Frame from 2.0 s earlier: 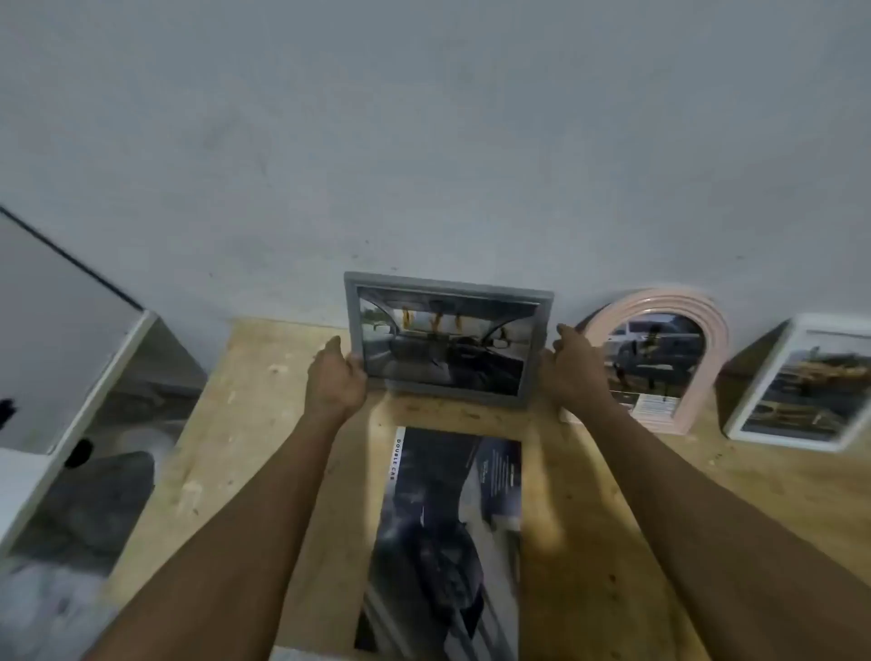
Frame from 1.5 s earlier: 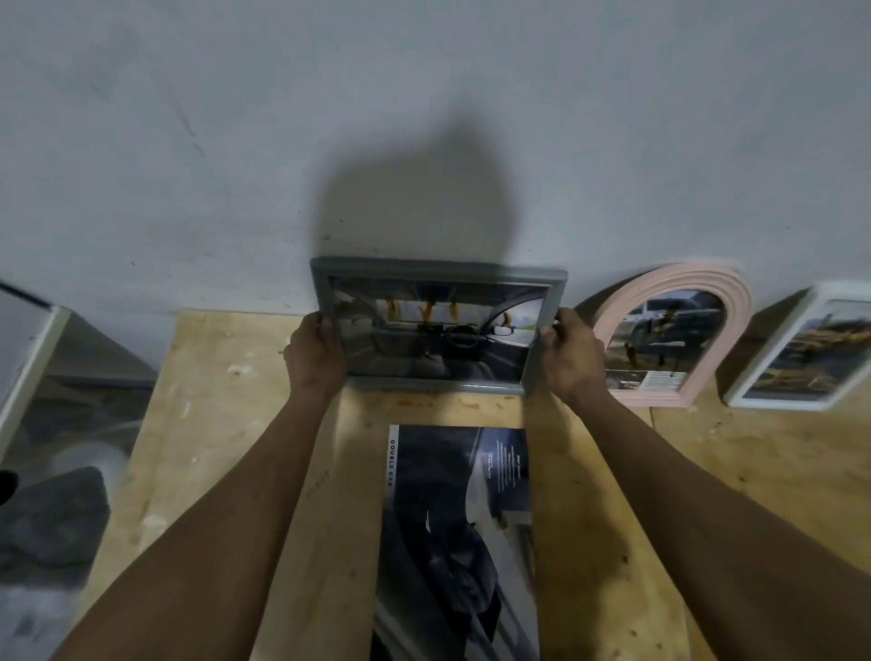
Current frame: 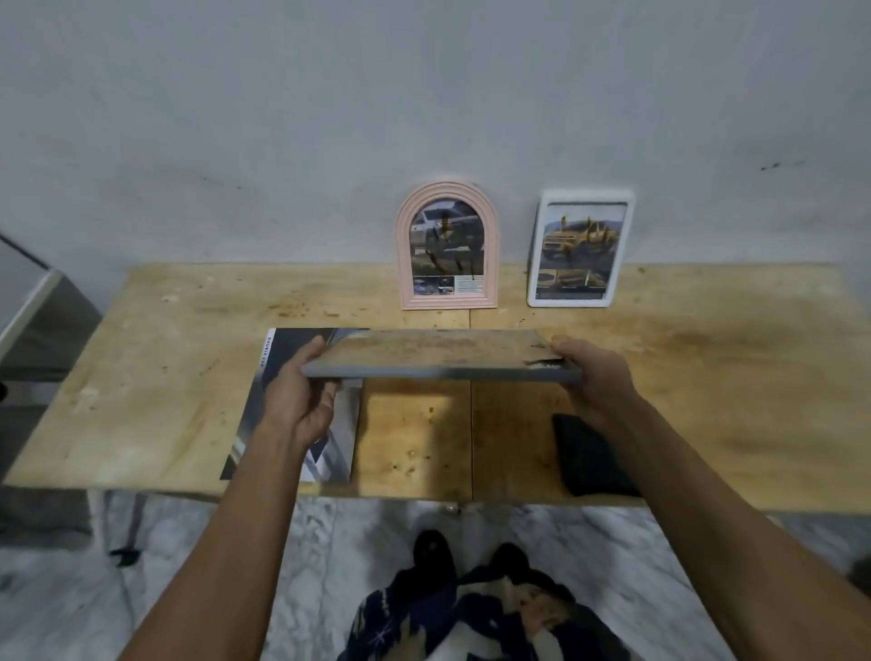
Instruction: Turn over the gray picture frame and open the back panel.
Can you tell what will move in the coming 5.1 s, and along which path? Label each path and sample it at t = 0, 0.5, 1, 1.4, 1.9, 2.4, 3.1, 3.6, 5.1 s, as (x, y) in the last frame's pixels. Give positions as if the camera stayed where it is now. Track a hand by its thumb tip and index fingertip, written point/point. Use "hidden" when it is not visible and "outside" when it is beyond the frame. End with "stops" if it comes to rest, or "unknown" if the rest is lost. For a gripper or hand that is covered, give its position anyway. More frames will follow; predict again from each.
gray picture frame: (441, 368) (441, 420) (454, 422) stops
stained brown back panel: (438, 348) (441, 421) (454, 422) (453, 421) (453, 421) (455, 420) (470, 421) (486, 421) (609, 379)
left hand: (326, 342)/(330, 348) (345, 433)/(348, 421) (370, 442)/(359, 431) (417, 463)/(394, 420) (416, 461)/(396, 421) (413, 462)/(397, 421) (424, 463)/(381, 412) (416, 497)/(376, 405) (483, 408)/(470, 407)
right hand: (550, 347)/(546, 351) (528, 430)/(529, 421) (534, 426)/(539, 408) (535, 433)/(550, 430) (534, 443)/(563, 443) (529, 429)/(536, 434) (544, 431)/(558, 444) (553, 437)/(563, 442) (691, 398)/(716, 385)

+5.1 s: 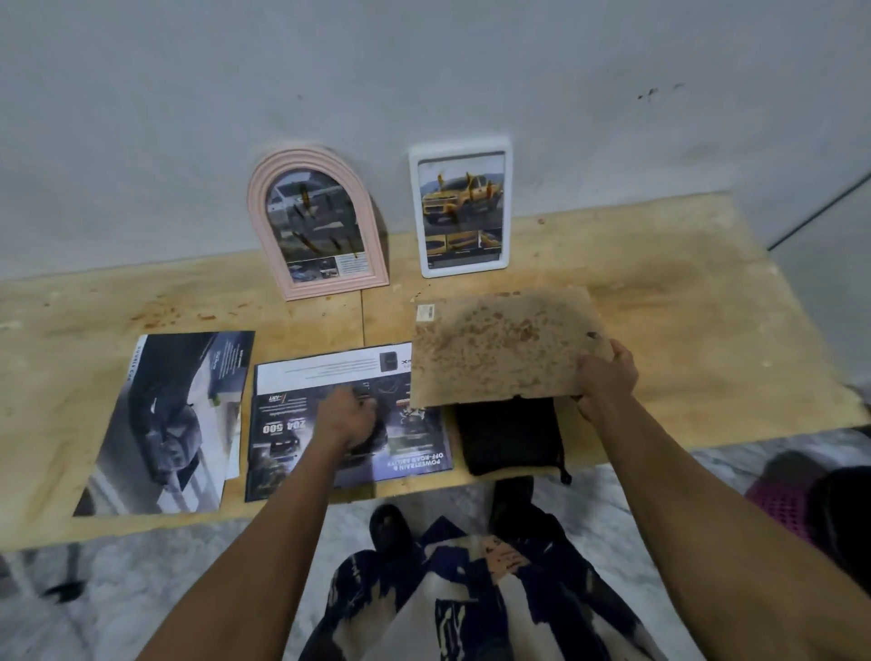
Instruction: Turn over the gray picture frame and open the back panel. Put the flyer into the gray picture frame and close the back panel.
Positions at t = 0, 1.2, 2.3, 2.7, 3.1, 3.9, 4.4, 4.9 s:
gray picture frame: (348, 420) (348, 420) (348, 420) (348, 420) (350, 417) (350, 417) (368, 414) (368, 414)
stained brown back panel: (509, 348) (528, 326) stops
purple truck flyer with white strip: (348, 420) (348, 420) (348, 420) (348, 420) (350, 417) (338, 414) (338, 401) (269, 440)
left hand: (371, 403)/(361, 402) (478, 360)/(459, 347) (471, 415)/(462, 398) (354, 443)/(345, 430) (327, 440)/(273, 424) (312, 435)/(263, 425) (278, 413)/(247, 422) (181, 492)/(177, 484)
right hand: (582, 360)/(607, 341) (599, 339)/(614, 332) (538, 414)/(538, 388) (442, 414)/(443, 385) (414, 412)/(428, 392) (377, 415)/(405, 384) (393, 378)/(394, 378) (355, 401)/(352, 415)

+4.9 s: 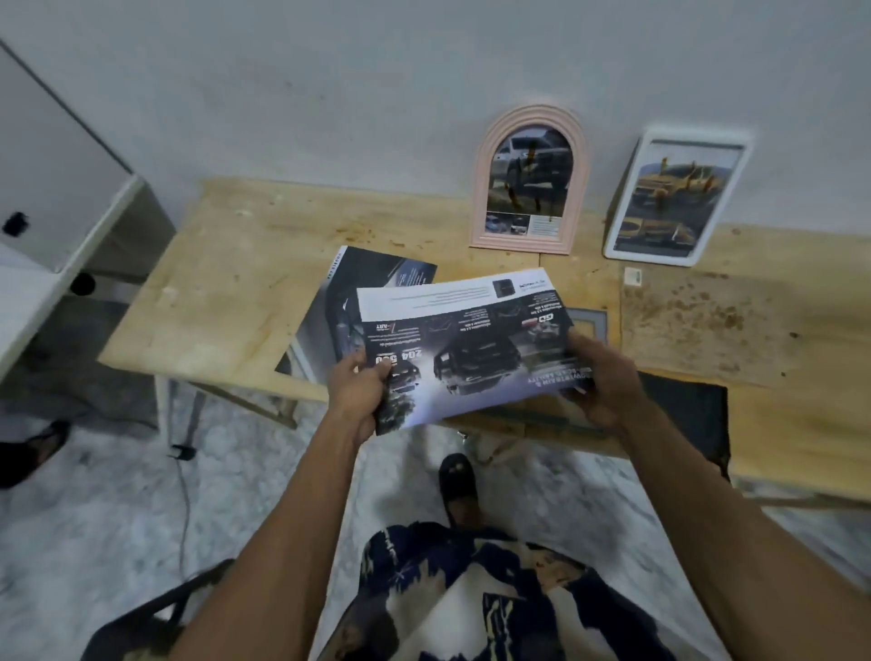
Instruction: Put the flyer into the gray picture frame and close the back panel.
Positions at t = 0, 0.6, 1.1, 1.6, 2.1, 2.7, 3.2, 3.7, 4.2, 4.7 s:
purple truck flyer with white strip: (470, 349) (409, 358) (265, 317) (249, 312) stops
gray Hilux car flyer: (347, 311) (347, 311) (347, 311) (347, 311) (347, 311) (350, 313) (357, 315) (371, 311) (428, 327) (478, 357)
left hand: (391, 368)/(391, 360) (349, 407)/(340, 397) (195, 323)/(192, 312) (189, 316)/(182, 302) (196, 315)/(190, 308) (295, 311)/(295, 310) (311, 317)/(302, 313) (320, 317)/(309, 322) (368, 362)/(362, 356) (406, 361)/(404, 344)
right hand: (569, 332)/(555, 346) (438, 392)/(449, 369) (288, 320)/(288, 312) (275, 310)/(270, 300) (281, 308)/(269, 293) (361, 326)/(391, 325) (386, 318)/(402, 320) (419, 308)/(418, 308) (439, 385)/(444, 385) (563, 389)/(572, 381)

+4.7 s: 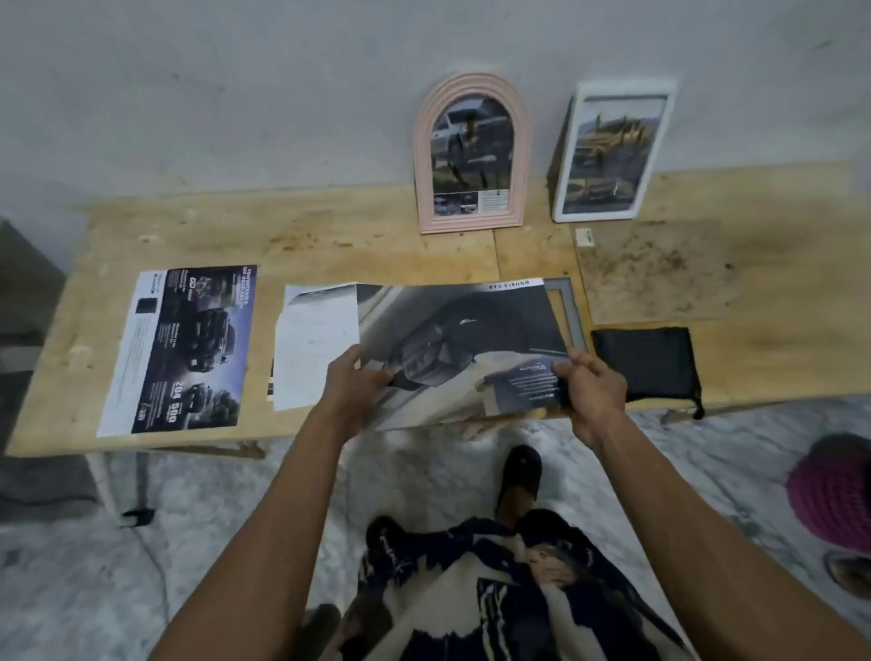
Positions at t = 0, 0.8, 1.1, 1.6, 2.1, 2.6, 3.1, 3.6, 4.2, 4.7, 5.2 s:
stained brown back panel: (656, 270) (656, 270) (656, 270) (656, 270) (656, 270) (648, 276) (646, 277) (649, 285) (525, 349) (545, 338) (558, 335)
gray Hilux car flyer: (463, 352) (493, 343) stops
left hand: (391, 373)/(383, 355) (444, 364)/(418, 352) (434, 374)/(420, 344) (459, 379)/(426, 350) (535, 313)/(497, 294) (644, 289)/(619, 284) (634, 270)/(613, 274) (624, 276)/(616, 278) (468, 357)/(441, 358) (426, 367)/(418, 347) (424, 363)/(409, 344)
right hand: (554, 366)/(561, 356) (583, 351)/(586, 349) (580, 352)/(580, 327) (555, 364)/(552, 331) (642, 322)/(648, 302) (744, 278)/(738, 267) (739, 267)/(743, 264) (742, 259)/(750, 271) (585, 332)/(615, 329) (602, 314)/(644, 299) (611, 309)/(647, 301)

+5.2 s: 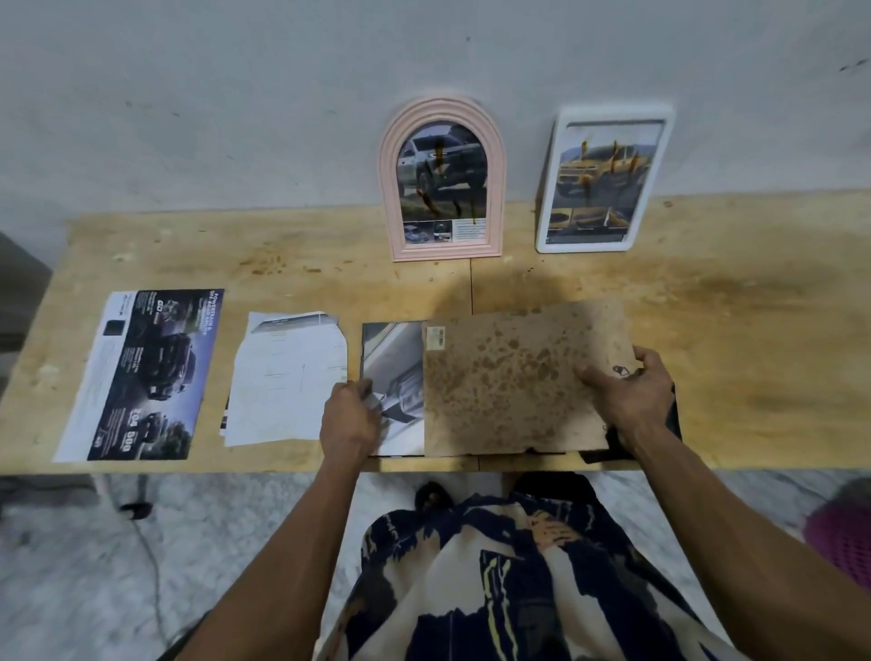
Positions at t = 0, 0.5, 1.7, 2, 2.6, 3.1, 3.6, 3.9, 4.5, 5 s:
gray picture frame: (455, 387) (453, 388) (456, 387) (459, 387) (456, 388) (459, 386) (458, 385) (458, 385) (457, 383) (444, 350)
stained brown back panel: (529, 380) (497, 383) (463, 385) (459, 387) (460, 386) (459, 386) (458, 385) (458, 385) (457, 383) hidden
left hand: (378, 406)/(367, 383) (376, 409)/(367, 382) (396, 405)/(375, 397) (416, 406)/(377, 369) (421, 408)/(381, 368) (429, 417)/(382, 372) (417, 442)/(383, 377) (414, 444)/(379, 392) (404, 423)/(362, 416) (335, 332)/(335, 349)
right hand: (581, 363)/(625, 354) (550, 371)/(591, 363) (510, 382)/(550, 352) (485, 387)/(515, 339) (469, 393)/(477, 331) (474, 399)/(481, 331) (506, 440)/(498, 371) (511, 437)/(498, 373) (517, 410)/(553, 376) (526, 359)/(547, 341)

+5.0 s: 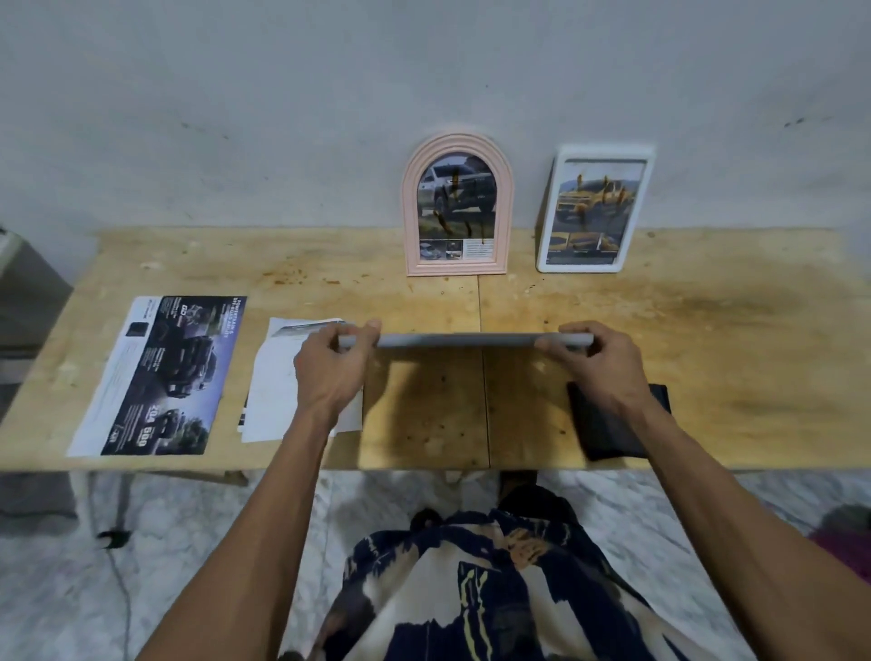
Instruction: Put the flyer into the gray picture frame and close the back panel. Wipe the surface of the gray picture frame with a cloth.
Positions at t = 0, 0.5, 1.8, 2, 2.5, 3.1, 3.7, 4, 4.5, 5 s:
gray picture frame: (465, 341) (472, 351) (463, 399) (470, 393) (473, 388) stops
gray Hilux car flyer: hidden (475, 353) (464, 398) (470, 391) stops
black cloth pouch: (619, 423) (619, 423) (619, 423) (619, 423) (619, 423) (620, 417) (618, 381) (583, 349) (540, 364) (521, 363)
left hand: (373, 317)/(366, 338) (342, 295)/(362, 308) (372, 419)/(367, 404) (382, 419)/(376, 397) (398, 415)/(387, 392) (389, 406)/(382, 392) (389, 404)/(379, 393) (389, 386)/(376, 379) (393, 380)/(373, 363) (391, 379)/(373, 358)
right hand: (542, 343)/(557, 334) (585, 271)/(603, 313) (558, 391)/(553, 385) (557, 384)/(550, 379) (558, 391)/(567, 375) (582, 405)/(622, 385) (629, 379)/(638, 364) (590, 340)/(600, 332) (526, 351)/(545, 342) (502, 355)/(515, 344)

